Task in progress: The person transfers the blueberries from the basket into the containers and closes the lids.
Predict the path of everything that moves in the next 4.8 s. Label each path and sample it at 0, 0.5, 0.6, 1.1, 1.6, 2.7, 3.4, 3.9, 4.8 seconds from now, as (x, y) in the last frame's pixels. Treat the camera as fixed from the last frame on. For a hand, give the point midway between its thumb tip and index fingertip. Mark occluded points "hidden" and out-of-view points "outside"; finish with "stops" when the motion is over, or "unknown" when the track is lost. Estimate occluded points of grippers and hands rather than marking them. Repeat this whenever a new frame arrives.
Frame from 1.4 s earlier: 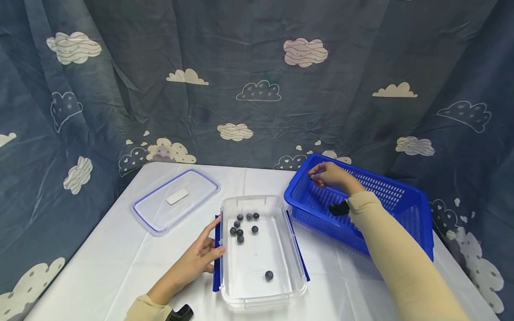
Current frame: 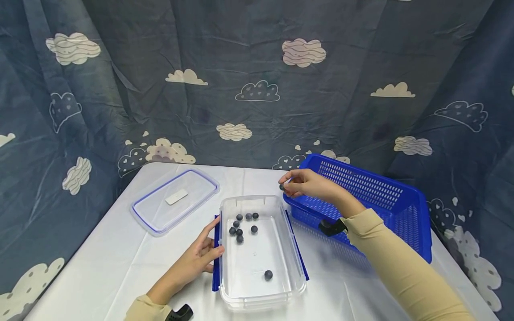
dark blueberry: (282, 186) (268, 195) (265, 198) (254, 213) (248, 217) hidden hidden hidden hidden
left hand: (230, 231) (230, 231) (230, 231) (230, 230) (230, 230) (187, 192) (153, 181) (155, 190) (147, 203)
right hand: (289, 185) (276, 194) (273, 197) (260, 211) (255, 211) (219, 205) (186, 205) (184, 210) (192, 203)

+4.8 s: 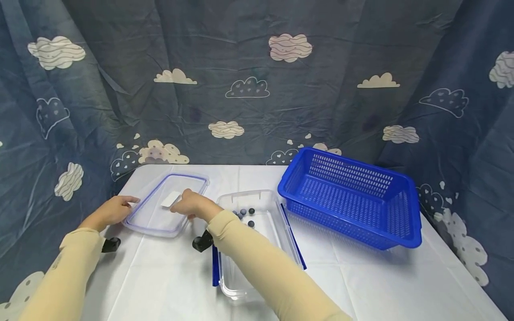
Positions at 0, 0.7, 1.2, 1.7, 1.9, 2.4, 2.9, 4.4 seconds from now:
clear plastic lid with blue seal: (167, 204) (193, 169) (250, 178) (274, 189) (275, 185) (265, 170) (261, 209) (246, 235)
left hand: (142, 205) (164, 183) (211, 196) (225, 202) (225, 201) (223, 193) (226, 205) (221, 225)
right hand: (187, 202) (235, 165) (290, 175) (310, 180) (312, 176) (311, 173) (300, 183) (285, 219)

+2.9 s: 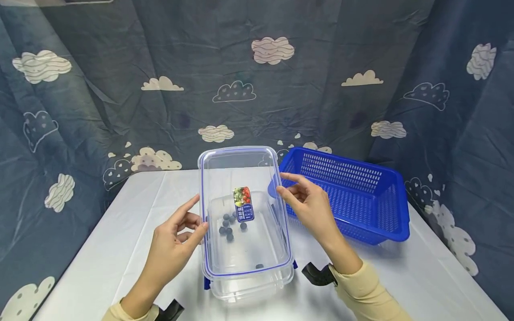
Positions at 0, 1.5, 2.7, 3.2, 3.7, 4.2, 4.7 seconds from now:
clear plastic lid with blue seal: (243, 210) (234, 237) stops
left hand: (213, 208) (211, 228) (211, 226) (209, 232) stops
right hand: (286, 183) (274, 219) (274, 219) (275, 232) (279, 229) (277, 228) (274, 228)

